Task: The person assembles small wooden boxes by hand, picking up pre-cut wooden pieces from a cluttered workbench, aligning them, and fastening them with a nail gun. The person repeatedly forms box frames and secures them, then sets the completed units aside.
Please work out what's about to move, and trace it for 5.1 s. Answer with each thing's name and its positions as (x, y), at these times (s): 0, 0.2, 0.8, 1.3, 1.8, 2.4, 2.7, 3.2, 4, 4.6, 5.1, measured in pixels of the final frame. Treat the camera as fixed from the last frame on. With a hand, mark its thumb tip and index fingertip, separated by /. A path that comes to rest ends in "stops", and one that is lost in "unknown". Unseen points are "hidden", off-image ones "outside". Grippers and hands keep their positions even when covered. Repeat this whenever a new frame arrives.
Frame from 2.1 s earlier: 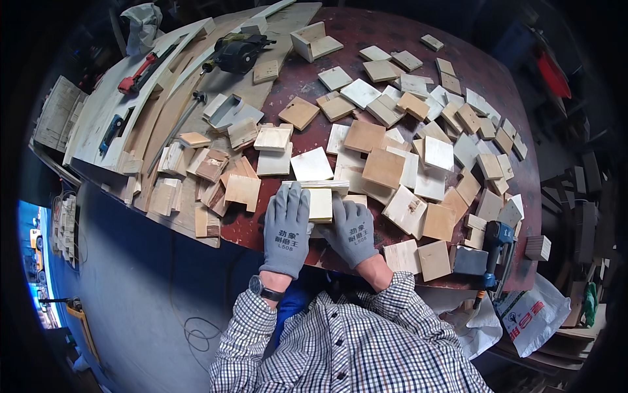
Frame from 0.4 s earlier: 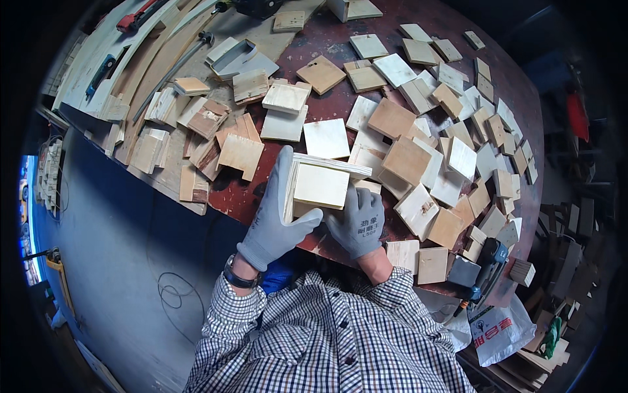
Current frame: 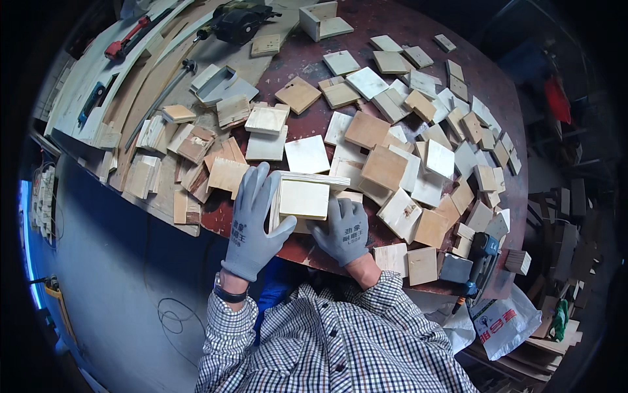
orange-brown square tile: (367, 131) (367, 131) (367, 131) (367, 131) (367, 131) (367, 131) (367, 131) (367, 131) (360, 131) (353, 150) (353, 150)
tan square wooden tile: (384, 167) (384, 167) (384, 167) (384, 167) (384, 167) (384, 167) (387, 154) (400, 146) hidden hidden hidden
white-faced wooden block: (441, 158) (441, 158) (441, 158) (461, 177) (476, 193) (483, 201) stops
grey-white thin square panel: hidden hidden hidden hidden hidden hidden hidden hidden (420, 81) (420, 81) (394, 63)
left hand: (288, 220)/(273, 172) (304, 227)/(300, 178) (276, 225)/(295, 180) (277, 228)/(295, 179) (280, 226)/(296, 180) (280, 225)/(296, 178) (282, 226)/(296, 180) (289, 227)/(302, 182) (294, 229)/(309, 182) (297, 231)/(313, 185) (300, 231)/(315, 187)
right hand: (313, 224)/(329, 200) (308, 228)/(323, 198) (304, 230)/(317, 201) (415, 156)/(426, 132) (458, 204)/(460, 190) (427, 159)/(437, 143) (389, 173)/(387, 146) (427, 157)/(430, 132) (359, 155)/(359, 117) (365, 101)/(379, 74) (412, 58)/(409, 60)

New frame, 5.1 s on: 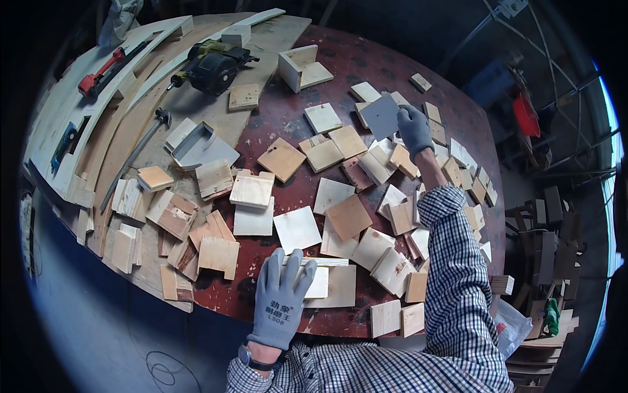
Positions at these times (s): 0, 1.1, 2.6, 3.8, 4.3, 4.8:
grey-white thin square panel: (382, 117) (296, 229) (296, 229) hidden hidden hidden
notched pale wooden block: (252, 190) (294, 146) (304, 158) stops
notched tan plywood piece: (218, 255) (218, 255) (321, 179) (294, 219) stops
left hand: (298, 298)/(312, 259) (302, 287)/(313, 258) (324, 293)/(313, 256) (312, 292)/(307, 256) (291, 290)/(262, 243) (287, 284)/(275, 255)
right hand: (400, 112)/(396, 111) (300, 162)/(294, 132) (338, 166)/(351, 165) (351, 229)/(348, 205) (364, 287)/(367, 270) (319, 329)/(325, 318)

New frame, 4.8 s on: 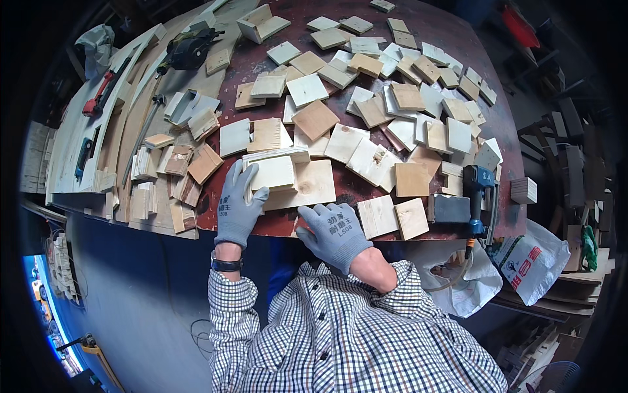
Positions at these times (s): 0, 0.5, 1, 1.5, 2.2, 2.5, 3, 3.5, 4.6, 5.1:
left hand: (267, 190)/(253, 166) (255, 187)/(245, 164) (248, 186)/(240, 165) (247, 185)/(239, 165) (247, 185)/(240, 166) (250, 186)/(241, 166) (250, 188)/(240, 169) (255, 187)/(244, 167) (255, 189)/(244, 170) (253, 189)/(240, 170)
right hand: (300, 229)/(307, 218) (341, 231)/(348, 203) (351, 191)/(373, 161) (358, 166)/(365, 153) (391, 150)/(398, 137) (443, 133)/(464, 130) (404, 123)/(423, 104) (449, 130)/(454, 121) (441, 128)/(436, 116) (400, 147)/(396, 137)

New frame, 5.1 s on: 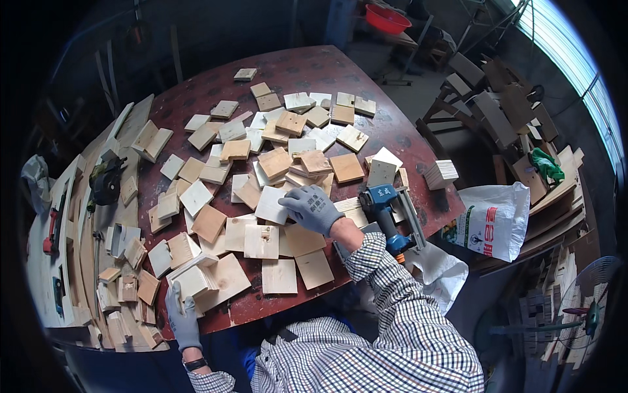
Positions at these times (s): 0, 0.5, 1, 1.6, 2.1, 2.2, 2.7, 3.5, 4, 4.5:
pale square wooden tile: (190, 283) (190, 283) (190, 283) (190, 283) (190, 283) (190, 283) (190, 283) (191, 278) (165, 311) (169, 308)
notched tan plywood piece: (181, 249) (181, 249) (181, 249) (181, 249) (181, 249) (181, 249) (181, 249) (186, 248) (176, 207) (182, 217)
brown stained wooden tile: (314, 161) (306, 161) (265, 218) (235, 270) (224, 266) (223, 266) (293, 159) hidden hidden hidden
left hand: (189, 297)/(176, 284) (190, 299)/(176, 285) (198, 299)/(179, 282) (197, 294)/(180, 277) (197, 295)/(181, 278) (197, 295)/(181, 278) (201, 294)/(184, 277) (199, 295)/(184, 278) (170, 326)/(178, 319) (179, 319)/(182, 313)
right hand: (290, 211)/(283, 204) (301, 175)/(323, 153) (282, 242)/(283, 190) (258, 282)/(234, 247) (247, 271)/(222, 244) (244, 270)/(219, 242) (302, 170)/(312, 151) (194, 248)/(178, 231) (177, 203)/(175, 191) (180, 208)/(177, 198)

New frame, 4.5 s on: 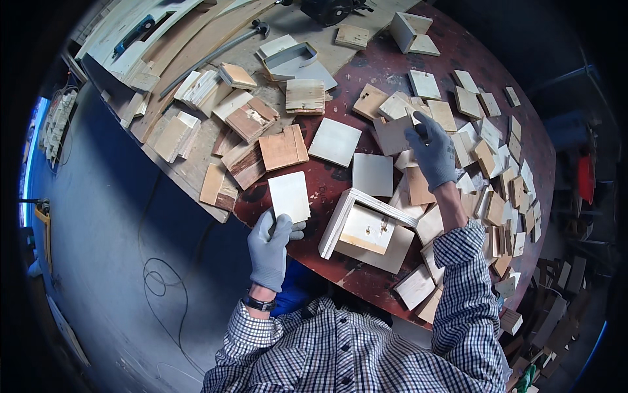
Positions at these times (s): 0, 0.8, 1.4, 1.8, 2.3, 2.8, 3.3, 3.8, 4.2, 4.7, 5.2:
pale square wooden tile: (289, 197) (376, 245) (412, 246) (406, 253) (407, 246) (407, 249) (409, 252) stops
thick layered plywood block: hidden hidden hidden (235, 106) (235, 106) (235, 106) (235, 106) (244, 96) (250, 92) (252, 87) (249, 98)
left hand: (284, 216)/(288, 208) (335, 250)/(359, 236) (371, 257)/(365, 211) (251, 152)/(228, 126) (278, 155)/(268, 131) (215, 120)/(202, 112) (219, 113)/(217, 115) (220, 103)/(224, 106) (224, 96)/(229, 101) (230, 88)/(233, 81) (237, 96)/(229, 87)
right hand: (408, 131)/(413, 117) (400, 256)/(404, 221) (436, 255)/(435, 236) (428, 262)/(426, 244) (432, 255)/(430, 237) (428, 259)/(428, 238) (431, 260)/(434, 239) (431, 263)/(433, 242) stops

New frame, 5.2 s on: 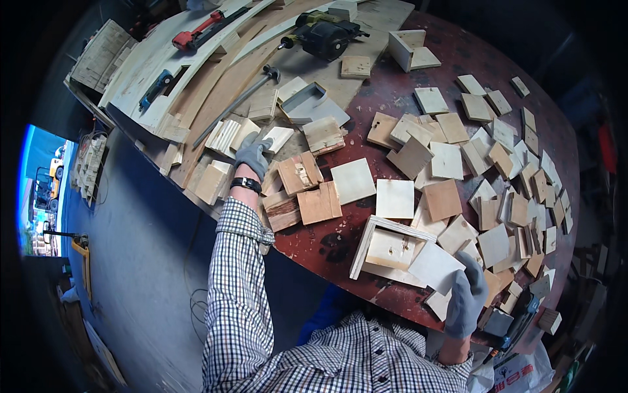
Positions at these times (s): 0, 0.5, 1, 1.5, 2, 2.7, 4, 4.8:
pale square wooden tile: (436, 268) (423, 266) (422, 281) (424, 285) (428, 273) (429, 261) (396, 241) (399, 256)
thick layered plywood block: (277, 140) (304, 170) (382, 268) (383, 274) (400, 254) (393, 245) hidden (391, 238)
left hand: (265, 139)/(257, 130) (279, 175)/(278, 149) (369, 259)/(377, 235) (369, 264)/(376, 241) (387, 247)/(396, 231) (380, 260)/(383, 228) (379, 260)/(381, 224) (367, 259)/(372, 220)
right hand: (457, 275)/(459, 255) (446, 271)/(448, 252) (446, 283)/(448, 261) (450, 286)/(450, 265) (450, 277)/(450, 261) (452, 265)/(452, 250) (396, 266)/(416, 228) (398, 280)/(418, 243)

